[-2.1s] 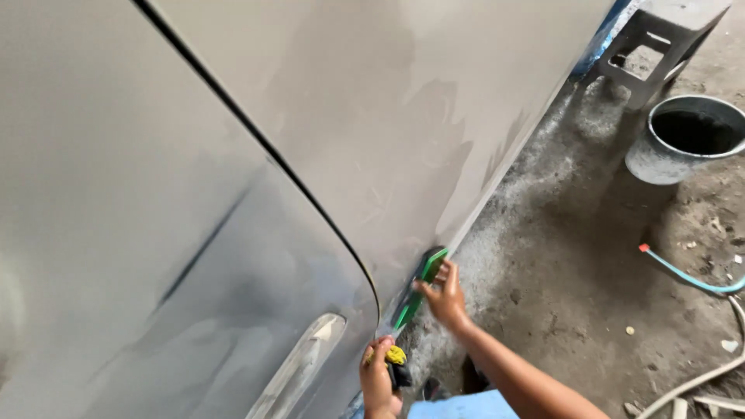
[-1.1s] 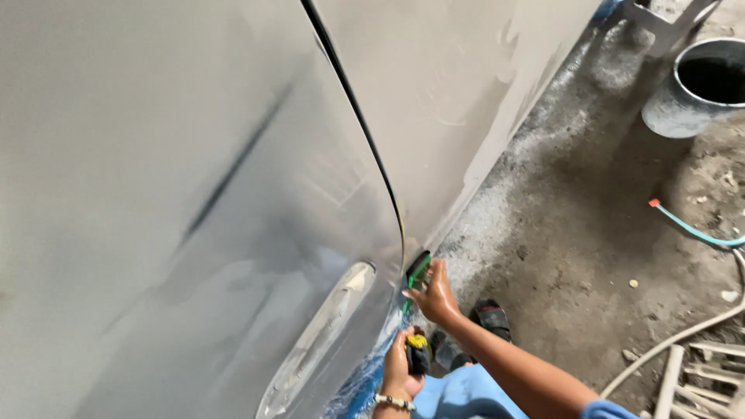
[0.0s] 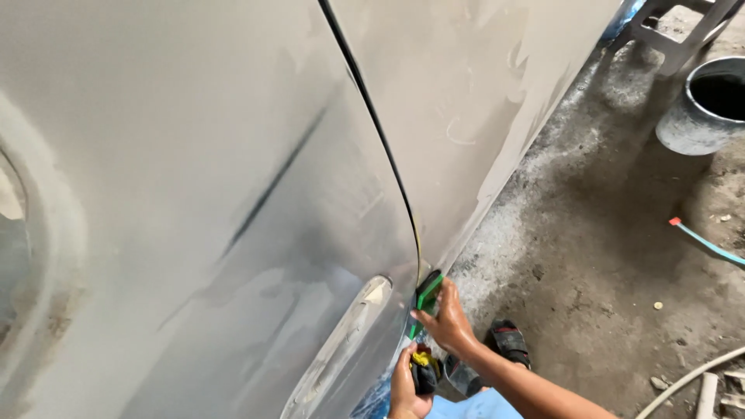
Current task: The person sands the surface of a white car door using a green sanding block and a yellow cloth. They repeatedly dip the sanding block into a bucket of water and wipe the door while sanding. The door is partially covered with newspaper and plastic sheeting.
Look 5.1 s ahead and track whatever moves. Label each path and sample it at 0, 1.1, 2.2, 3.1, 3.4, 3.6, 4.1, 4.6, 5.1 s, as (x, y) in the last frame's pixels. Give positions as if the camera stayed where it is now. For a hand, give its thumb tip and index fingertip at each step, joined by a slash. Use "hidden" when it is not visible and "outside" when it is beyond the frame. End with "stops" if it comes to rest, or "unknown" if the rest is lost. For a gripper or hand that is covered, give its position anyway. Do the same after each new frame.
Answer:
green sanding block: (426, 299) (460, 245) (473, 235) (528, 97) (519, 104) (512, 111) (485, 98) (519, 26) (467, 53)
yellow and dark grey cloth: (424, 370) (436, 302) (460, 255) (530, 112) (518, 67) (492, 128) (462, 215) (457, 229) (458, 248)
left hand: (410, 343)/(419, 345) (432, 286)/(442, 286) (458, 244)/(471, 237) (517, 70)/(535, 86) (497, 27)/(524, 44) (467, 94)/(498, 103) (442, 189)/(462, 192) (438, 195)/(466, 201) (434, 221)/(462, 225)
right hand: (414, 307)/(434, 275) (450, 249)/(473, 220) (481, 255)/(473, 237) (531, 133)/(518, 125) (499, 134)/(552, 76) (493, 133)/(547, 75) (474, 115)/(536, 28) (482, 41)/outside (454, 72)/outside

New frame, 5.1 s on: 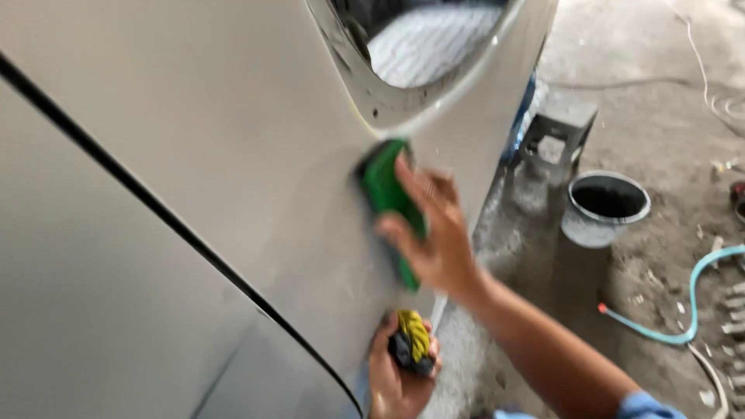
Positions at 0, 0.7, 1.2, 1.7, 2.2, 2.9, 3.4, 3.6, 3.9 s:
green sanding block: (391, 207) (439, 199) (446, 231) (446, 228) (451, 201) (462, 179) (438, 254) (450, 247) (447, 267)
yellow and dark grey cloth: (411, 342) (440, 304) (405, 205) (374, 202) (449, 172) (422, 257) (419, 270) (424, 266) (432, 275)
left hand: (388, 319)/(412, 320) (419, 285)/(437, 283) (418, 202)/(418, 192) (422, 186)/(415, 191) (441, 156)/(433, 150) (431, 260)/(434, 241) (427, 269)/(427, 250) (431, 278)/(434, 254) (437, 289)/(445, 263)
right hand: (384, 217)/(405, 152) (430, 218)/(449, 171) (434, 244)/(450, 208) (434, 245)/(449, 210) (438, 208)/(454, 179) (449, 178)/(465, 145) (436, 252)/(455, 219) (442, 247)/(459, 219) (445, 257)/(461, 233)

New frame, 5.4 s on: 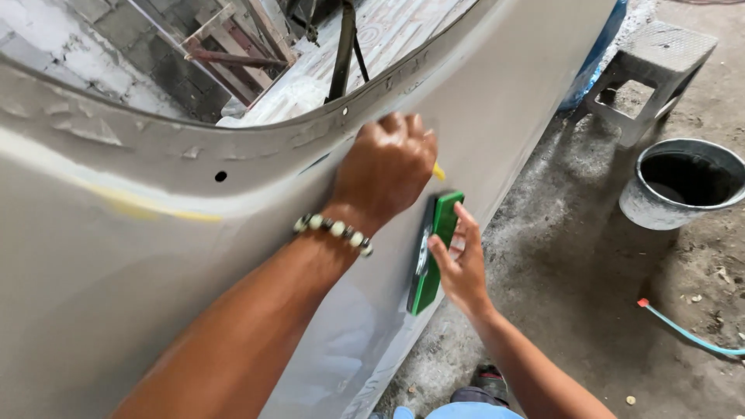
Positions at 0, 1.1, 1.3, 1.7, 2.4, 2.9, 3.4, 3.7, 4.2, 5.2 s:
green sanding block: (433, 253) (446, 266) (434, 289) (429, 298) (435, 288) (437, 271) (448, 266) (447, 261) (484, 279) (424, 359)
yellow and dark grey cloth: (436, 170) (401, 327) (402, 327) (402, 323) (407, 325) (412, 318) (415, 320) (415, 316) (418, 320) (380, 388)
left hand: (420, 145)/(405, 146) (396, 322)/(403, 297) (395, 323)/(402, 297) (394, 322)/(401, 295) (399, 324)/(404, 297) (408, 318)/(410, 296) (411, 322)/(413, 296) (412, 317)/(414, 292) (412, 317)/(417, 293) (382, 402)/(355, 345)
right hand: (431, 239)/(457, 205) (446, 252)/(470, 232) (431, 279)/(452, 258) (429, 290)/(449, 278) (435, 280)/(455, 269) (447, 257)/(465, 244) (457, 245)/(473, 235) (459, 236)/(474, 229) (492, 246)/(490, 243) (409, 331)/(404, 356)

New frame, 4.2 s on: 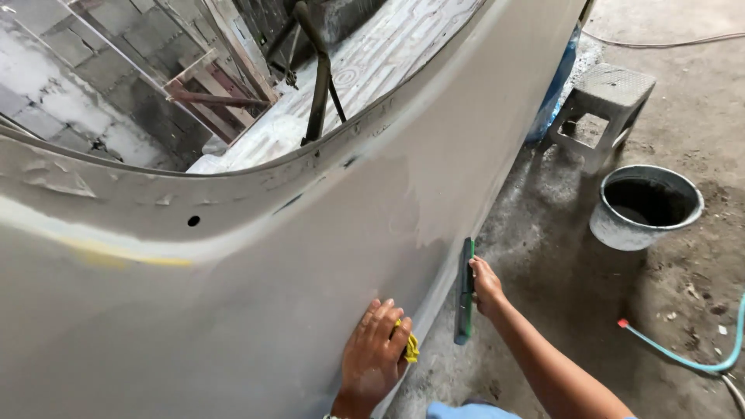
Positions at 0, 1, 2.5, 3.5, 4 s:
green sanding block: (466, 291) (414, 378) outside outside outside
yellow and dark grey cloth: (409, 343) (373, 415) outside outside outside
left hand: (402, 340)/(405, 317) outside/(346, 373) outside outside outside
right hand: (472, 258)/(469, 255) (397, 351)/(394, 376) outside outside outside

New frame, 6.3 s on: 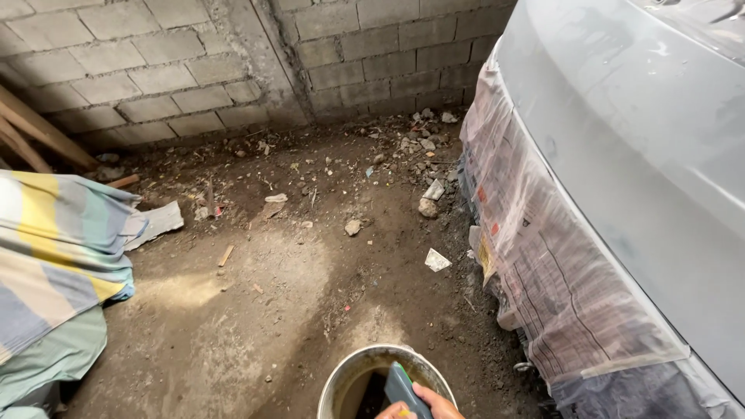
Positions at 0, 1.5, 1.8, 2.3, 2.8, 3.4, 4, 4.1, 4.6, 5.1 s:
green sanding block: (404, 393) hidden (440, 395) (713, 315) outside outside (714, 225) (719, 227) (679, 209) (599, 177)
yellow and dark grey cloth: hidden (388, 415) (389, 398) (682, 290) outside outside outside outside outside (707, 209)

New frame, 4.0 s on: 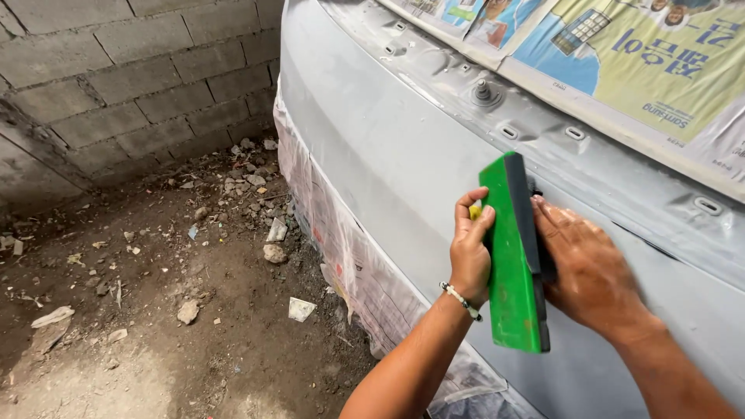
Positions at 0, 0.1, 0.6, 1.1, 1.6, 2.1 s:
green sanding block: (514, 253) (518, 255) (484, 249) (420, 213) (403, 226) (410, 195)
yellow and dark grey cloth: (536, 200) (543, 216) (531, 221) (505, 241) (424, 172) (476, 235)
left hand: (487, 208)/(484, 189) (495, 212)/(490, 193) (517, 234)/(471, 188) (444, 201)/(415, 161) (420, 207)/(390, 177) (437, 185)/(411, 154)
right hand: (532, 270)/(536, 202) (535, 260)/(535, 207) (534, 225)/(532, 203) (522, 242)/(515, 226) (422, 153)/(411, 144) (470, 219)/(484, 214)

